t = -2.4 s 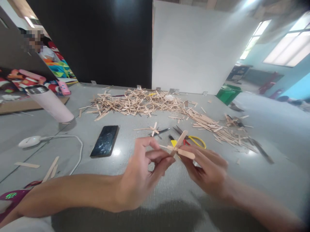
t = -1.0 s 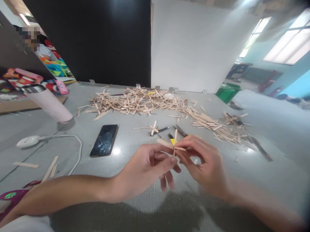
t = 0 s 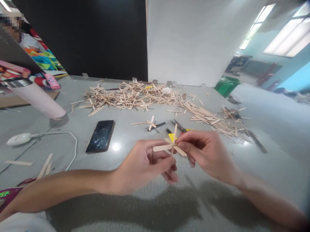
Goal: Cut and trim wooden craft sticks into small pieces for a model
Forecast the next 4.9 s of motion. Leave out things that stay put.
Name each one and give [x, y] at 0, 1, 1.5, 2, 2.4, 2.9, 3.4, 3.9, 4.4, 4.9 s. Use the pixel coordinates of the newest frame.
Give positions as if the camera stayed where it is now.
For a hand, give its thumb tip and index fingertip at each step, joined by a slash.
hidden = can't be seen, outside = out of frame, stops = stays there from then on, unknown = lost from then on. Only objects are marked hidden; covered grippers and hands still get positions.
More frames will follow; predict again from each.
crossed pair of wooden craft sticks: [173, 146] [170, 144] [169, 139] [171, 134] [176, 138] [179, 146] [176, 142] [169, 134] [167, 135] [167, 137]
single notched wooden craft stick: [177, 149] [173, 145] [173, 140] [178, 135] [180, 133] [185, 142] [182, 137] [174, 130] [171, 132] [170, 134]
left hand: [179, 159]/[181, 158] [176, 147]/[174, 166] [166, 146]/[169, 150] [174, 139]/[173, 147] [174, 142]/[174, 146] [176, 145]/[175, 150] [173, 142]/[173, 148] [162, 143]/[168, 139] [160, 147]/[167, 143] [161, 146]/[163, 151]
right hand: [175, 142]/[175, 149] [175, 142]/[173, 148] [175, 135]/[174, 142] [174, 129]/[177, 139] [179, 135]/[176, 141] [185, 141]/[185, 146] [180, 138]/[179, 142] [176, 135]/[172, 143] [171, 134]/[170, 148] [172, 142]/[172, 136]

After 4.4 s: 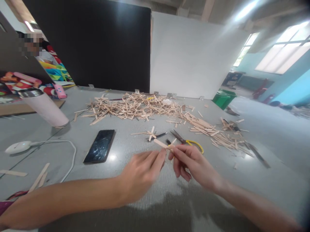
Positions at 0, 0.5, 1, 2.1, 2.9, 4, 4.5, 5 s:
crossed pair of wooden craft sticks: [168, 147] [167, 148] [167, 149] [168, 142] [169, 152] [162, 144] [164, 144] [153, 152]
single notched wooden craft stick: [171, 144] [170, 146] [169, 147] [173, 141] [177, 146] [171, 139] [175, 140] [170, 138]
left hand: [161, 159]/[168, 155] [162, 158]/[163, 163] [163, 154]/[162, 160] [165, 149]/[165, 154] [173, 154]/[165, 166] [163, 147]/[163, 147] [169, 150]/[165, 148] [161, 154]/[157, 153]
right hand: [171, 146]/[170, 160] [172, 154]/[172, 147] [177, 150]/[173, 151] [173, 150]/[176, 147] [173, 162]/[166, 157] [179, 139]/[176, 137] [181, 137]/[183, 149] [177, 137]/[180, 149]

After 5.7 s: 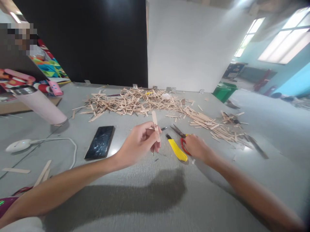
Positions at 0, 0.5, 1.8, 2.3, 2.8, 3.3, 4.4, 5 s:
red and yellow handled scissors: [185, 138] [183, 127] [174, 170] [174, 170] [173, 168] [176, 172] stops
single notched wooden craft stick: [156, 126] [156, 118] [173, 145] [173, 146] [173, 145] [171, 141] [171, 144] [172, 144]
left hand: [162, 131]/[161, 136] [150, 124]/[145, 142] [162, 152]/[162, 168] [162, 151]/[160, 168] [161, 151]/[160, 168] [161, 147]/[159, 168] [163, 149]/[164, 168] [163, 149]/[165, 170]
right hand: [184, 144]/[186, 143] [177, 127]/[180, 134] [169, 190]/[162, 172] [165, 178]/[165, 181] [165, 174]/[177, 184] [170, 191]/[164, 182] [167, 184]/[166, 184] [169, 188]/[166, 184]

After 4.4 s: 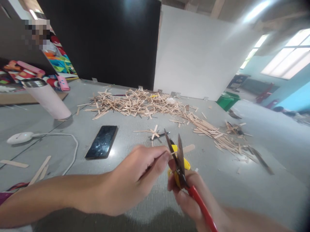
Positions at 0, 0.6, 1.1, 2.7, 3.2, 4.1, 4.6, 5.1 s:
red and yellow handled scissors: [184, 180] [185, 182] [185, 183] [187, 145] [189, 147] stops
crossed pair of wooden craft sticks: [152, 148] [152, 148] [152, 148] [152, 148] [152, 148] [159, 136] [159, 129] [167, 130]
single notched wooden craft stick: [181, 151] [181, 152] [181, 152] [161, 118] [167, 146] [178, 135] [173, 147] [180, 140]
left hand: [172, 156]/[171, 176] [173, 155]/[173, 178] [172, 156]/[173, 177] [154, 120]/[155, 134] [165, 145]/[161, 153] [159, 140]/[159, 141] [164, 129]/[165, 118] [171, 138]/[167, 129]
right hand: [174, 194]/[171, 194] [176, 198]/[171, 194] [177, 198]/[175, 202] [183, 144]/[190, 150] [176, 147]/[171, 147] [186, 138]/[187, 149] [185, 150]/[181, 157] [192, 147]/[186, 151]

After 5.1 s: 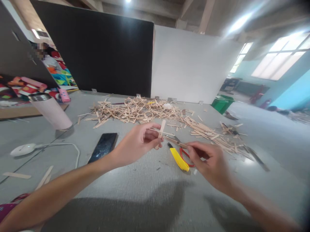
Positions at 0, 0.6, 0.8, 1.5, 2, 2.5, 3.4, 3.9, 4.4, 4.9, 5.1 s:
crossed pair of wooden craft sticks: [161, 131] [165, 140] [165, 140] [165, 141] [160, 141] [169, 153] [172, 151] [171, 148] [175, 149] [173, 149] [173, 151]
single notched wooden craft stick: [176, 142] [186, 132] [186, 131] [180, 129] [182, 132] [175, 139] [171, 145] [167, 142] [172, 142] [176, 153] [178, 153]
left hand: [168, 140]/[164, 133] [165, 143]/[164, 145] [163, 145]/[166, 145] [165, 143]/[165, 129] [163, 139]/[162, 142] [168, 152]/[168, 160] [159, 155]/[169, 158] [163, 156]/[170, 158] [174, 159]/[166, 147] [177, 158]/[174, 146] [175, 160]/[173, 143]
right hand: [187, 148]/[182, 152] [194, 142]/[189, 135] [196, 142]/[189, 136] [192, 136]/[187, 134] [199, 133]/[193, 132] [193, 147]/[183, 142] [187, 158]/[177, 152] [177, 163]/[171, 158] [182, 157]/[177, 154] [178, 155]/[174, 151] [176, 155]/[174, 150]

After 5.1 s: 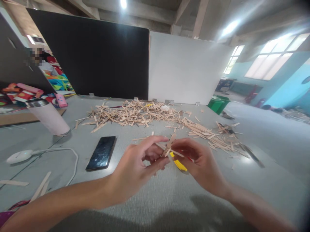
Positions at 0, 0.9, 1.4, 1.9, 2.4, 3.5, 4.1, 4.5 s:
crossed pair of wooden craft sticks: [169, 150] [167, 149] [161, 139] [161, 140] [163, 140] [157, 138] [156, 138] [159, 142]
single notched wooden craft stick: [174, 153] [179, 157] [180, 147] [176, 135] [182, 139] [178, 138] [174, 143] [170, 144]
left hand: [172, 159]/[170, 143] [171, 157]/[166, 139] [163, 146]/[158, 138] [163, 142]/[157, 127] [165, 144]/[163, 146] [163, 140]/[157, 139] [161, 138]/[154, 138] [166, 144]/[163, 142]
right hand: [174, 155]/[170, 150] [175, 147]/[175, 154] [176, 145]/[179, 148] [190, 135]/[186, 138] [185, 137]/[184, 138] [175, 150]/[175, 151] [169, 157]/[171, 159] [170, 157]/[170, 159]

